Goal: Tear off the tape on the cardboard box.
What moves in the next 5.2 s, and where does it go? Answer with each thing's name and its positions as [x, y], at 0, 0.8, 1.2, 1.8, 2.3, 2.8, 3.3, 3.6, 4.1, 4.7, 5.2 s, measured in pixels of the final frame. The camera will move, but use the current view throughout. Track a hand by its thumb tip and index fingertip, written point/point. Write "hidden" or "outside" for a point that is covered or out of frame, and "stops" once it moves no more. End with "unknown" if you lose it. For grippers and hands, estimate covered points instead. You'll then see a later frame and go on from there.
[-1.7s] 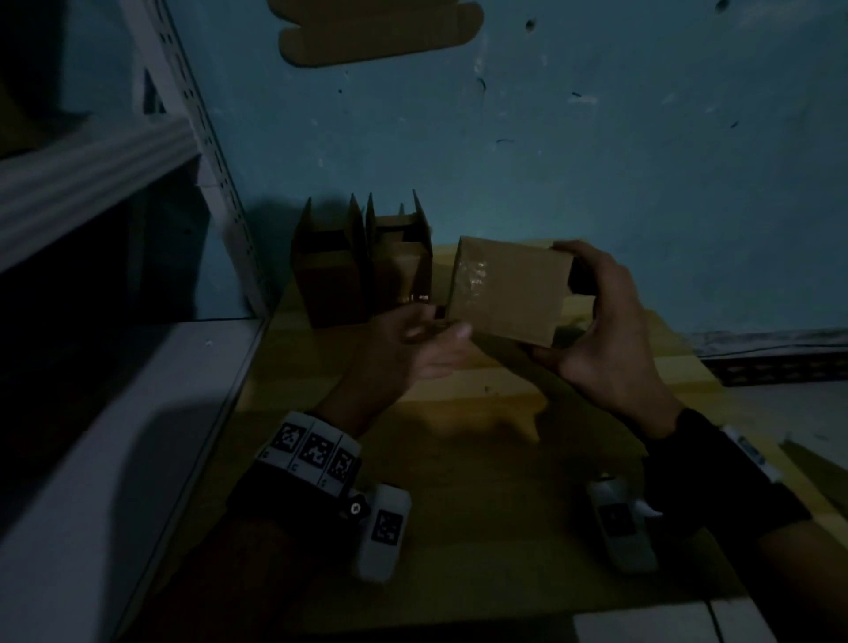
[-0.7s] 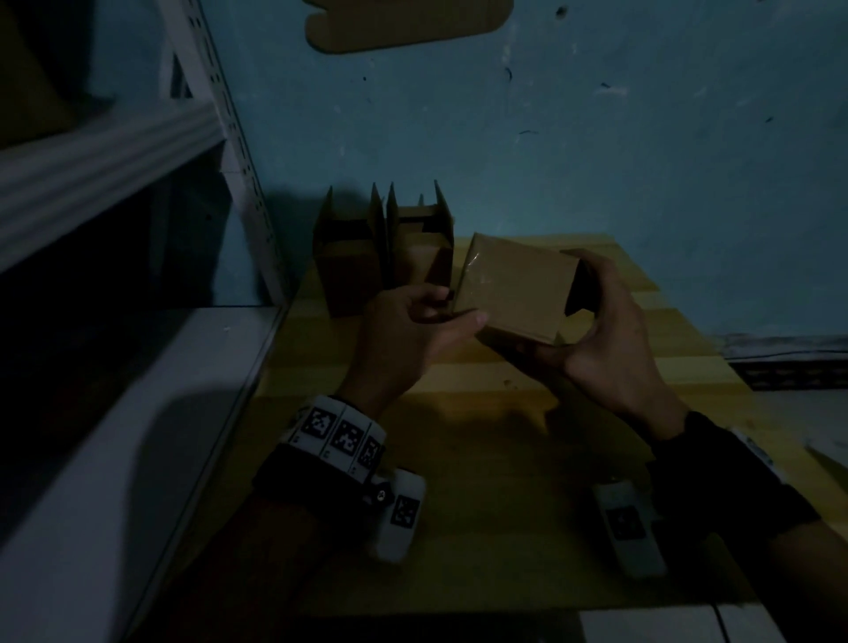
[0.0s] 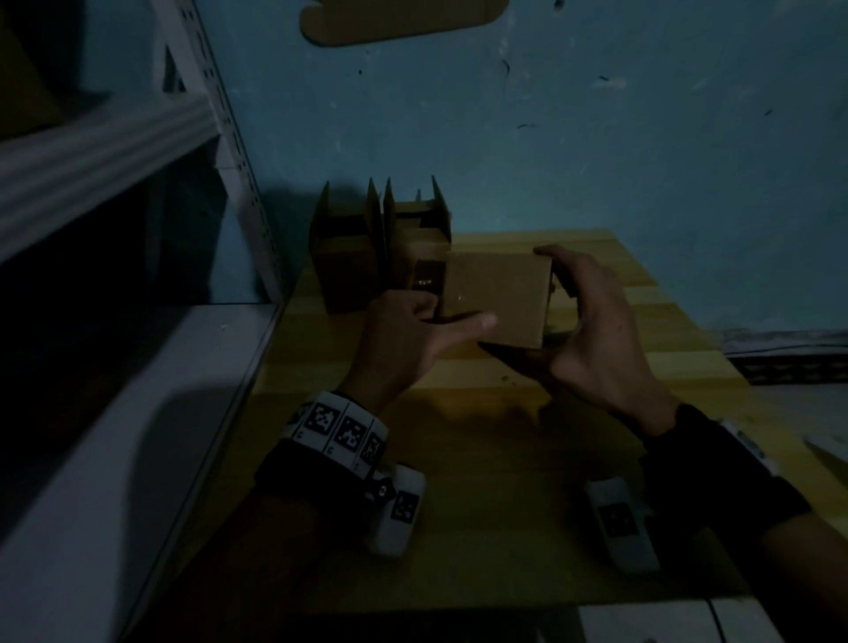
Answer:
small brown cardboard box: [494, 300] [480, 324] [475, 313] [470, 289] [480, 281] [483, 285] [486, 289] [492, 317] [488, 324] [477, 321] [479, 320]
left hand: [490, 318]/[472, 310] [436, 263]/[472, 289] [448, 296]/[482, 308] [439, 294]/[474, 295] [445, 293]/[475, 281] [454, 292]/[472, 285] [468, 290]/[478, 283] [491, 287]/[491, 294] [475, 290]/[481, 311] [465, 282]/[473, 308] [464, 279]/[468, 309]
right hand: [498, 350]/[540, 256] [518, 310]/[514, 259] [509, 335]/[507, 255] [522, 324]/[511, 249] [533, 330]/[521, 242] [526, 332]/[519, 245] [543, 334]/[525, 243] [533, 327]/[524, 253] [538, 332]/[518, 260] [509, 328]/[514, 264] [511, 330]/[511, 281]

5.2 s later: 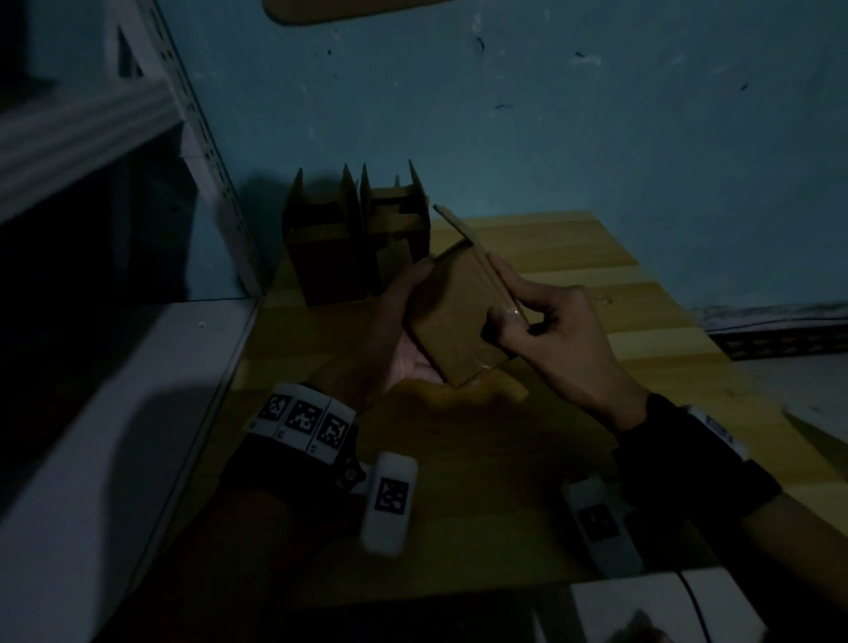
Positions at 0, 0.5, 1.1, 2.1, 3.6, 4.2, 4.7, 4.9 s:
small brown cardboard box: [458, 305] [460, 303] [461, 304] [467, 297] [461, 282] [463, 285] [457, 293] [455, 294]
left hand: [439, 263]/[448, 294] [447, 271]/[446, 295] [441, 269]/[442, 296] [461, 274]/[453, 294] [500, 312]/[468, 288] [490, 402]/[427, 313] [461, 383]/[421, 293] [452, 384]/[412, 289]
right hand: [491, 313]/[489, 263] [489, 318]/[483, 261] [498, 310]/[486, 257] [512, 312]/[488, 267] [529, 274]/[500, 255] [529, 293]/[502, 259] [519, 304]/[502, 264] [508, 314]/[498, 274]

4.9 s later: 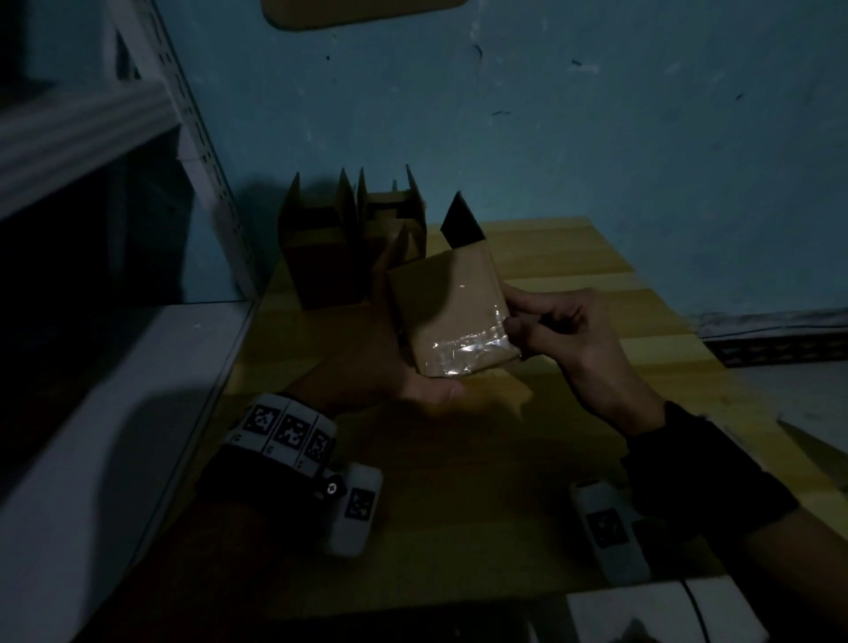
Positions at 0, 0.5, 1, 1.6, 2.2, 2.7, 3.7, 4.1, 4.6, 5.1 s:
left hand: [446, 390]/[407, 294] [455, 395]/[402, 282] [450, 395]/[407, 287] [457, 394]/[420, 298] [451, 390]/[415, 283] [466, 391]/[420, 280] [465, 377]/[419, 239] [467, 381]/[420, 247] stops
right hand: [503, 320]/[493, 280] [480, 326]/[470, 295] [501, 327]/[477, 314] [499, 326]/[483, 321] [501, 300]/[482, 298] [503, 313]/[484, 297] [511, 287]/[526, 330] [496, 313]/[508, 344] [500, 323]/[506, 343] [495, 316]/[504, 346]

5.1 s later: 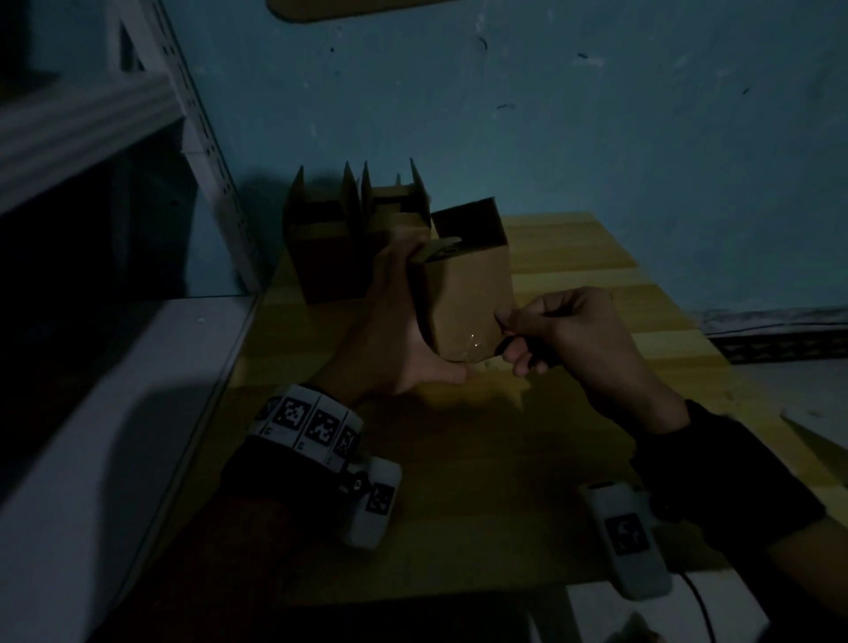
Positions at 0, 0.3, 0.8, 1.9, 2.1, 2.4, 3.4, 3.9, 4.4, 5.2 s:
small brown cardboard box: [464, 289] [463, 290] [453, 286] [453, 290] [451, 291] [447, 281] [438, 324] [431, 287] [444, 305] [453, 312]
strip of clear tape: [478, 341] [479, 341] [463, 338] [458, 338] [458, 338] [464, 329] [493, 344] [510, 323] [493, 314] [493, 316]
left hand: [471, 379]/[424, 242] [470, 378]/[421, 243] [463, 370]/[417, 237] [444, 374]/[418, 246] [454, 373]/[418, 243] [464, 368]/[413, 236] [402, 278]/[429, 287] [398, 268]/[416, 267] [420, 280]/[434, 285] [435, 284]/[444, 291]
right hand: [500, 309]/[509, 339] [507, 316]/[510, 338] [512, 328]/[514, 343] [505, 289]/[521, 364] [481, 314]/[511, 376] [488, 332]/[499, 357] [514, 323]/[530, 339] [523, 286]/[537, 339] [470, 329]/[515, 293] [493, 316]/[504, 323]

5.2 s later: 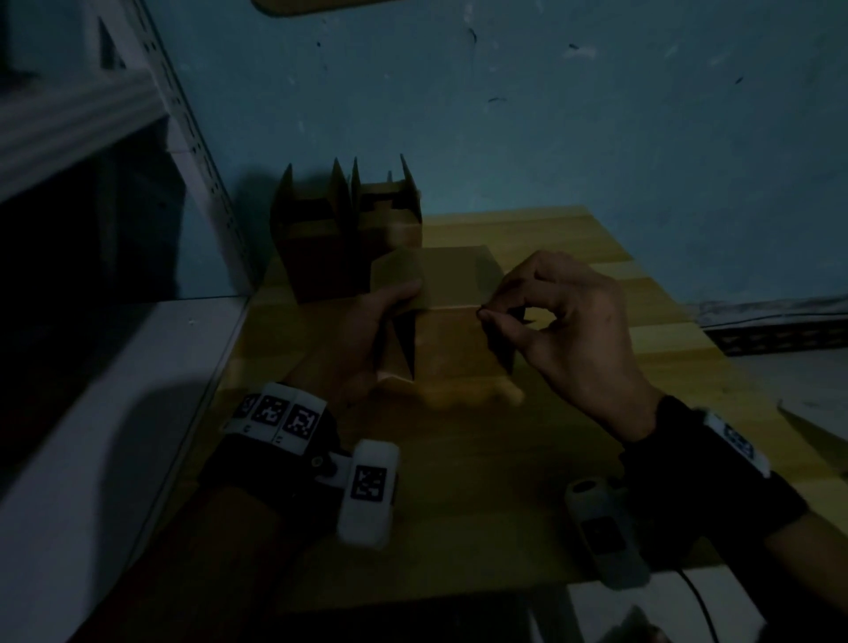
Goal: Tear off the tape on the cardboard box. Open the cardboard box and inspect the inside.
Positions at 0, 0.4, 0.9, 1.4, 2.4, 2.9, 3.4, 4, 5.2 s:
small brown cardboard box: [444, 309] [435, 304] [434, 293] [426, 276] [428, 278] [437, 282] [445, 274] [448, 282] [452, 272]
strip of clear tape: [485, 313] [488, 308] [507, 301] [525, 278] [598, 294] [585, 305] [583, 301] [562, 303] [593, 293]
left hand: [425, 281]/[435, 288] [416, 280]/[428, 288] [410, 271]/[418, 284] [398, 265]/[394, 268] [402, 266]/[395, 266] [415, 273]/[406, 270] [410, 271]/[410, 261] [419, 278]/[411, 270] [440, 292]/[411, 255]
right hand: [485, 313]/[496, 319] [490, 308]/[497, 313] [511, 296]/[514, 303] [546, 259]/[545, 263] [617, 289]/[625, 287] [599, 323]/[602, 303] [602, 312]/[605, 306] [567, 306]/[587, 303] [485, 324]/[483, 277]

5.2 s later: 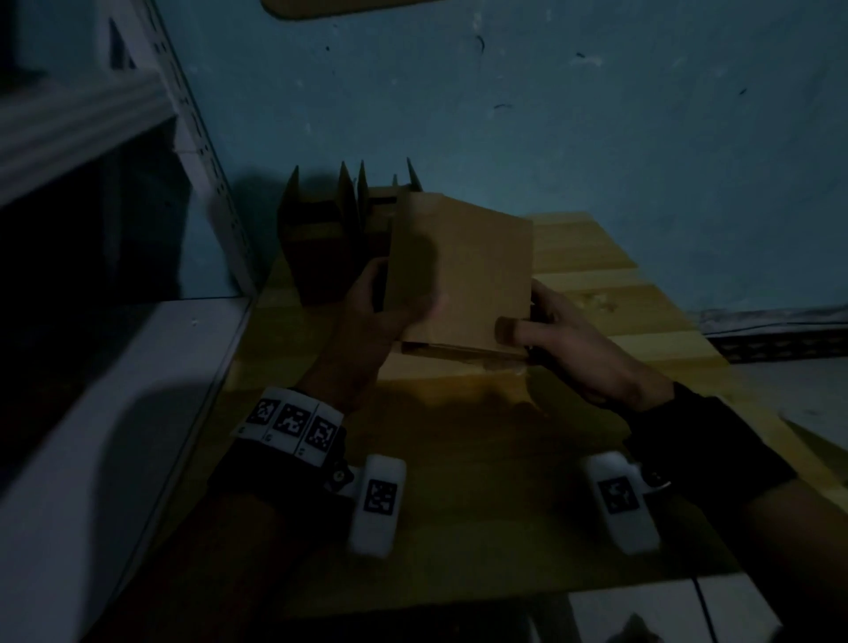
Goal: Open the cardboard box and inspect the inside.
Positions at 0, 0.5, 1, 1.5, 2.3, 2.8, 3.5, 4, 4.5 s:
small brown cardboard box: [461, 277] [470, 279] [468, 278] [458, 271] [464, 274] [469, 273] [463, 272] [455, 260] [459, 266]
left hand: [449, 297]/[420, 259] [456, 305]/[426, 256] [454, 300]/[422, 257] [432, 296]/[404, 249] [441, 297]/[412, 249] [445, 297]/[417, 250] [433, 296]/[406, 246] [428, 283]/[399, 242] [437, 289]/[406, 244]
right hand: [493, 330]/[490, 282] [493, 335]/[493, 279] [478, 341]/[487, 285] [490, 346]/[484, 289] [489, 328]/[488, 290] [512, 328]/[491, 285] [507, 324]/[492, 292] [513, 314]/[501, 266] [497, 334]/[492, 277]

